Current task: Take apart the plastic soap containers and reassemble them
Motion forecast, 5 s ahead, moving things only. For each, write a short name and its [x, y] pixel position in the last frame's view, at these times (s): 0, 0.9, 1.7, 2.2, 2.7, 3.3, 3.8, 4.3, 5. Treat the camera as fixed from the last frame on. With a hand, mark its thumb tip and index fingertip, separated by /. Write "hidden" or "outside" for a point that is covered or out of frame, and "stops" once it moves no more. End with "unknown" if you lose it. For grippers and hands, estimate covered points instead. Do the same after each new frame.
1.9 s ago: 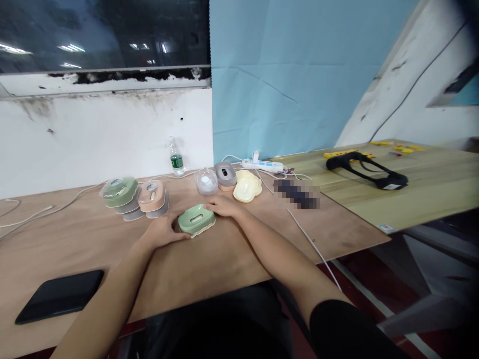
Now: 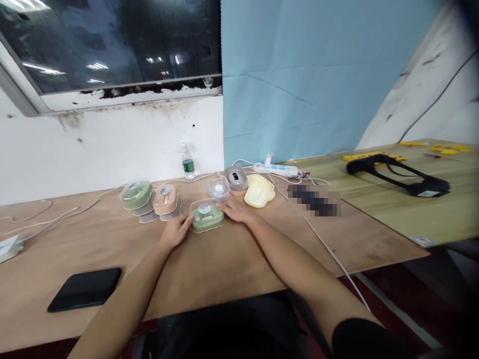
green soap dish: [207, 218] [206, 217] [191, 202] [165, 195] [169, 192] [172, 189] [162, 191] stops
clear plastic lid: [206, 210] [205, 212] [190, 198] [164, 191] [168, 188] [172, 185] [161, 187] stops
left hand: [193, 216]/[191, 229] [197, 227]/[191, 210] [190, 218]/[174, 195] [173, 205]/[147, 191] [169, 204]/[157, 192] [177, 201]/[165, 184] [172, 197]/[160, 186] [192, 217]/[190, 205] [200, 225]/[201, 221]
right hand: [217, 203]/[225, 214] [215, 206]/[224, 217] [217, 201]/[222, 213] [215, 204]/[220, 213] [215, 204]/[220, 213] [214, 205]/[219, 213] [213, 206]/[220, 213] [226, 192]/[227, 196] [248, 191]/[254, 190]

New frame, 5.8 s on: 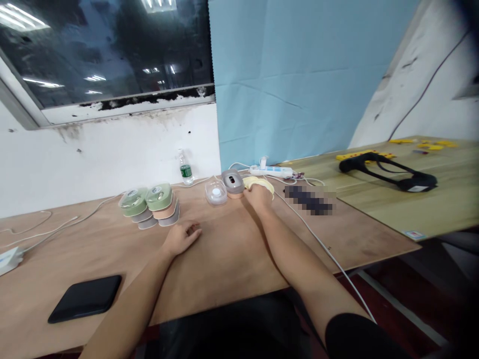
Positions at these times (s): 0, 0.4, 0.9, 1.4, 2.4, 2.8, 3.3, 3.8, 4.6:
cream soap tray: [258, 183] [221, 179] [206, 215] [210, 225] [209, 227] [209, 227] [209, 227] [210, 233] hidden
grey soap dish: [233, 181] [233, 181] [233, 181] [233, 180] [212, 186] [197, 207] [207, 215] [208, 221] [206, 224]
left hand: [200, 230]/[200, 226] [197, 227]/[191, 208] [191, 221]/[191, 218] [199, 230]/[198, 230] [196, 226]/[192, 211] [190, 219]/[181, 204] [191, 221]/[191, 227] [200, 233]/[191, 227] [201, 238]/[197, 216]
right hand: [247, 190]/[249, 192] [225, 194]/[224, 194] [215, 200]/[215, 207] [226, 194]/[226, 188] [218, 202]/[223, 196] [211, 210]/[213, 205] [216, 203]/[222, 213] [216, 212]/[225, 216] [221, 203]/[219, 198]

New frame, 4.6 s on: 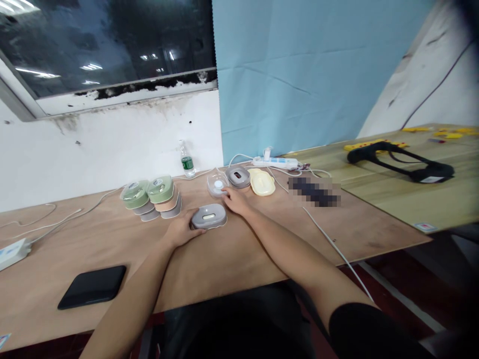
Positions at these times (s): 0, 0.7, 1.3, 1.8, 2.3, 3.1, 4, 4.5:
grey soap dish: [209, 216] [208, 215] [209, 216] [209, 216] [210, 216] [209, 216] [202, 205] [196, 205]
clear plastic lid: [218, 183] [213, 183] [201, 203] [207, 207] [208, 211] [209, 210] [201, 201] [196, 200]
left hand: [204, 230]/[199, 208] [204, 231]/[200, 207] [192, 212]/[184, 200] [192, 213]/[188, 217] [195, 215]/[191, 222] [196, 215]/[191, 221] [194, 213]/[191, 205] [197, 218]/[196, 207]
right hand: [224, 195]/[221, 191] [224, 194]/[224, 190] [217, 201]/[218, 198] [217, 199]/[228, 208] [216, 201]/[226, 210] [216, 202]/[222, 210] [216, 206]/[227, 209] [212, 213]/[208, 204]

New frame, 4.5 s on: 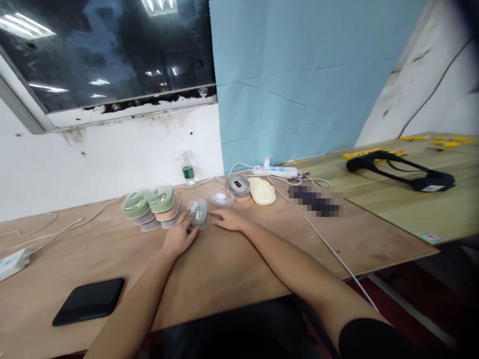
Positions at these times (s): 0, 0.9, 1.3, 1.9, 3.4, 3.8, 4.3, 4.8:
cream soap tray: [262, 191] [259, 188] [259, 188] [258, 186] [218, 236] stops
grey soap dish: [239, 184] [239, 184] [239, 184] [239, 184] [239, 184] [239, 185] [213, 193] [203, 213]
left hand: [198, 228]/[196, 216] [197, 228]/[190, 209] [198, 228]/[191, 209] [200, 231]/[197, 214] [204, 234]/[204, 227] [201, 234]/[204, 225] [198, 228]/[195, 213] [193, 223]/[179, 205]
right hand: [213, 223]/[208, 214] [265, 188]/[268, 184] [260, 191]/[265, 188] [252, 194]/[267, 188] [216, 214]/[223, 215] [241, 196]/[242, 193] [220, 212]/[227, 205] [221, 219]/[224, 214]

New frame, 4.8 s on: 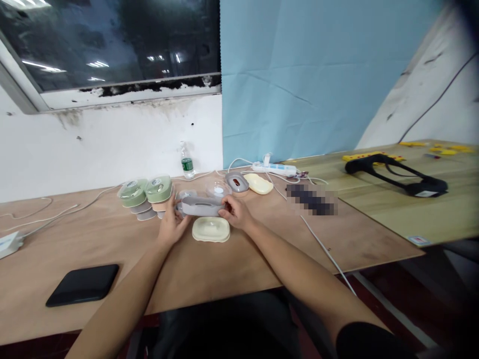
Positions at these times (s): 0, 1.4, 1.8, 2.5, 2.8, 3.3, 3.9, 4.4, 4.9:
grey soap dish: [200, 205] [211, 227] [211, 228] [215, 221] stops
clear plastic lid: [218, 188] [218, 188] [218, 188] [218, 188] [218, 191] [224, 184] [209, 207] [214, 217] [214, 218]
left hand: [190, 215]/[177, 196] [200, 223]/[200, 215] [203, 230]/[200, 214] [205, 233]/[202, 215] [206, 232]/[203, 214] [201, 227]/[199, 214] [195, 221]/[190, 204] [203, 232]/[199, 221] [205, 234]/[202, 216]
right hand: [218, 211]/[222, 207] [223, 218]/[233, 221] [222, 219]/[231, 220] [241, 192]/[239, 182] [231, 200]/[223, 194] [234, 195]/[234, 195] [225, 203]/[228, 208] [223, 207]/[229, 217] [225, 212]/[235, 218]

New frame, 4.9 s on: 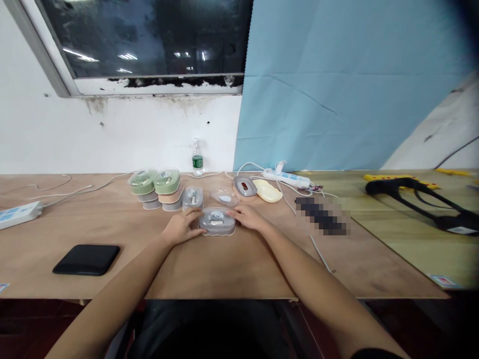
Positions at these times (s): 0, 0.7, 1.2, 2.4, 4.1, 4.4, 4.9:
grey soap dish: [217, 223] [216, 223] [215, 222] [195, 197] [190, 193] stops
clear plastic lid: [216, 217] [215, 217] [215, 216] [194, 192] [190, 188] stops
cream soap tray: [267, 190] [267, 190] [267, 190] [267, 190] hidden [263, 175] [225, 225]
left hand: [205, 232]/[205, 214] [205, 238]/[207, 212] [204, 237]/[204, 207] [191, 210]/[184, 193] [205, 226]/[204, 218] [205, 226]/[205, 217] [208, 233]/[206, 213]

